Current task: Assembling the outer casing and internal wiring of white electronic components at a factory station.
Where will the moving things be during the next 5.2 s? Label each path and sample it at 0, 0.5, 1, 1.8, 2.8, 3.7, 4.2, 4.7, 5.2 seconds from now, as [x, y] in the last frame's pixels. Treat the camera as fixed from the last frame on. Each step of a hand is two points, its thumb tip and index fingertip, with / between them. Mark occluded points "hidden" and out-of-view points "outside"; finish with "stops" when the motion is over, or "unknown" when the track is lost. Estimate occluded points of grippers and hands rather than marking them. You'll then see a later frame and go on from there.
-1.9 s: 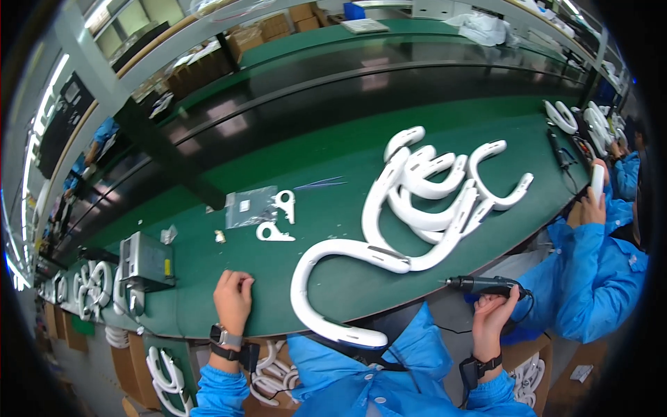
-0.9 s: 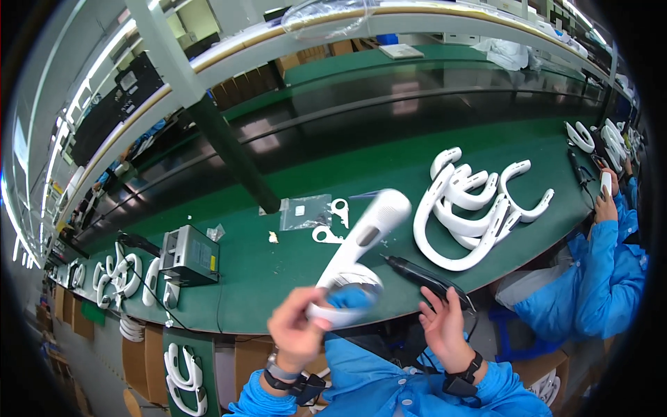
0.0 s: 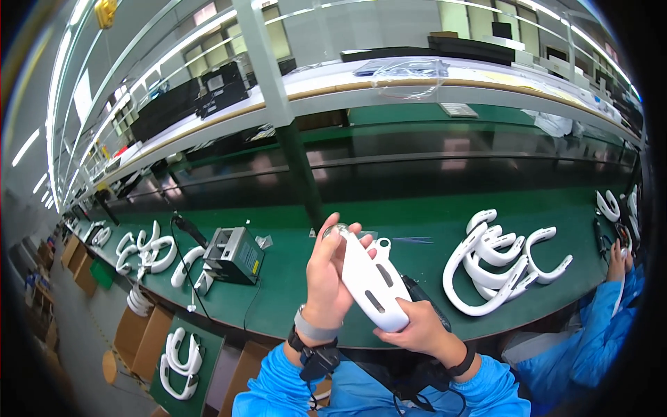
white U-shaped neck fan: [380, 292] [377, 290] [388, 307] [375, 309] [376, 286] [356, 299] [370, 348] [391, 385] [402, 389]
white curved casing cover: [367, 284] [376, 288] [371, 292] [365, 306] [437, 345] [393, 304] stops
left hand: [337, 236]/[338, 219] [347, 226]/[350, 216] [360, 232]/[369, 225] [349, 237]/[366, 233] [317, 225]/[326, 224] [297, 236]/[316, 221] [363, 318]/[355, 306] [402, 359]/[388, 338] [402, 359]/[397, 348]
right hand: [374, 331]/[384, 310] [380, 337]/[380, 321] [373, 340]/[378, 331] [370, 361]/[377, 349] [407, 338]/[436, 317] [377, 349]/[364, 327] [404, 346]/[388, 334] [399, 351]/[402, 339] [406, 357]/[410, 345]

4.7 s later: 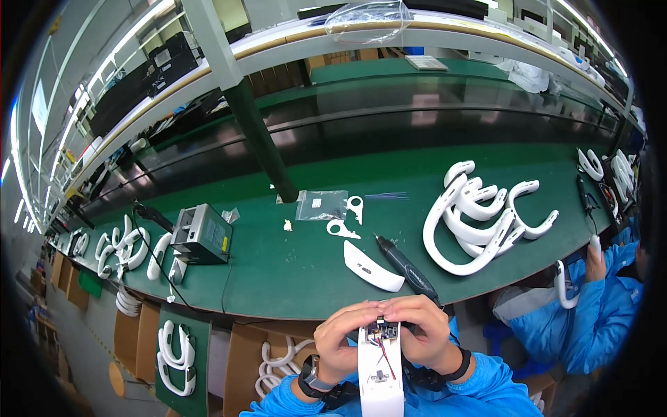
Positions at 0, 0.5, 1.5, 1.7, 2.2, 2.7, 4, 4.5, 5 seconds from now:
white U-shaped neck fan: [380, 365] [393, 368] [392, 367] [392, 367] [393, 365] [393, 365] [393, 363] [351, 301] [339, 273]
left hand: [390, 335]/[371, 314] [390, 334]/[382, 323] stops
right hand: [385, 326]/[387, 314] [394, 331]/[396, 319] [393, 332]/[393, 318] [393, 331]/[392, 316] [394, 331]/[393, 316] [393, 330]/[393, 314] [390, 330]/[393, 316] [387, 373]/[371, 340] [356, 337]/[354, 314]

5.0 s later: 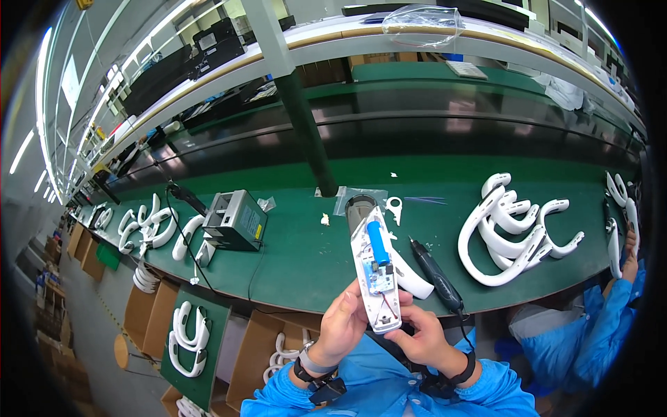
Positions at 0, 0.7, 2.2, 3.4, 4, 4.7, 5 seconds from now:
white U-shaped neck fan: [376, 271] [336, 279] [385, 282] [366, 328] stops
white curved casing cover: [410, 276] [399, 268] [417, 305] [385, 306] [388, 311] [384, 311] [380, 315]
left hand: [346, 291]/[382, 269] [312, 289]/[349, 264] [391, 320]/[391, 288] [364, 328]/[377, 283] [360, 316]/[382, 293] [365, 316]/[377, 294] [364, 320]/[376, 294]
right hand: [384, 336]/[384, 313] [414, 298]/[413, 269] [426, 318]/[412, 305] [422, 303]/[393, 289] [415, 316]/[392, 301] [408, 313]/[385, 301] [408, 315]/[385, 301]

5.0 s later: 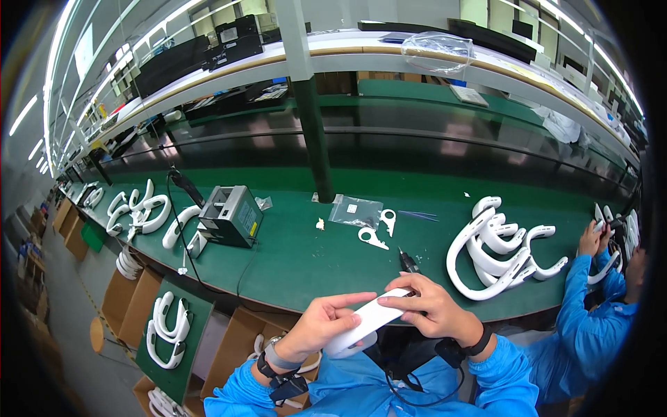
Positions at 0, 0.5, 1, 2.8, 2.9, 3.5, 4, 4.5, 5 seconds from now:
white U-shaped neck fan: [360, 327] [392, 305] [396, 292] [402, 283] [401, 284] [394, 305] [413, 314] [435, 302] [429, 294]
white curved casing cover: [377, 313] [418, 286] [416, 275] [414, 270] [413, 271] [405, 294] [423, 297] [439, 286] [438, 283]
left hand: [359, 319]/[370, 296] [384, 352]/[366, 309] [377, 325]/[365, 283] [437, 284]/[417, 248] [437, 285]/[416, 248] [385, 298]/[380, 240] [419, 301]/[406, 247] [444, 282]/[424, 234] [446, 297]/[424, 242]
right hand: [401, 317]/[381, 301] [410, 343]/[388, 310] [418, 324]/[398, 305] [443, 313]/[413, 318] [441, 314]/[412, 319] [440, 314]/[399, 325] [431, 304]/[406, 309] [447, 295]/[420, 302] [454, 306]/[424, 303]

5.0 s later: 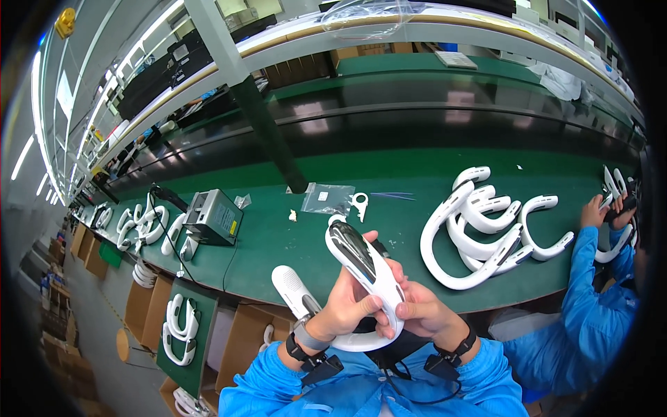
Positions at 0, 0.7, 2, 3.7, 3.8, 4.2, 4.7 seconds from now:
white U-shaped neck fan: [373, 292] [344, 290] [357, 311] [352, 319] [352, 317] [347, 312] [320, 267]
white curved casing cover: [384, 279] [355, 279] [366, 273] [366, 276] [367, 273] [358, 272] [332, 275]
left hand: [385, 298]/[373, 232] [337, 291]/[350, 239] [360, 288]/[360, 233] [333, 221]/[360, 227] [330, 219]/[357, 225] [324, 222]/[350, 227] [259, 208]/[315, 197]
right hand: [402, 307]/[373, 300] [374, 302]/[347, 302] [380, 290]/[356, 290] [366, 290]/[360, 266] [365, 288]/[360, 266] [358, 291]/[352, 262] [327, 330]/[319, 306]

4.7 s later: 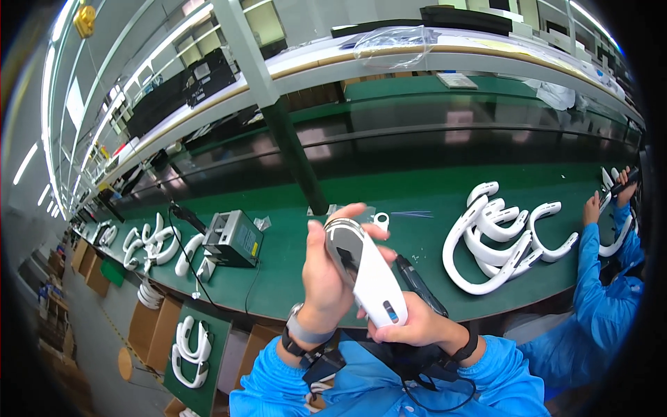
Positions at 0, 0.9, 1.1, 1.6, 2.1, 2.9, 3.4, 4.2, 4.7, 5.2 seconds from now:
white U-shaped neck fan: [367, 276] [400, 279] [394, 290] [379, 299] [346, 298] [369, 294] [360, 269] [392, 281] [396, 289] [399, 315]
white curved casing cover: [378, 284] [344, 259] [339, 264] [335, 266] [312, 247] [339, 226] [357, 265] [385, 258] [390, 267] [405, 284]
left hand: [310, 222]/[361, 212] [309, 230]/[345, 232] [306, 233]/[340, 235] [305, 228]/[342, 238] [292, 213]/[317, 210] [327, 247]/[348, 234] [314, 230]/[353, 212] [356, 229]/[352, 217] [362, 238]/[350, 218] [372, 232]/[400, 246]
right hand: [373, 337]/[361, 316] [366, 296]/[374, 284] [355, 304]/[364, 284] [346, 296]/[349, 282] [358, 320]/[357, 300] [372, 310]/[384, 298] [389, 309]/[378, 312] [421, 283]/[396, 266] [416, 294]/[402, 275] [414, 300]/[397, 283]

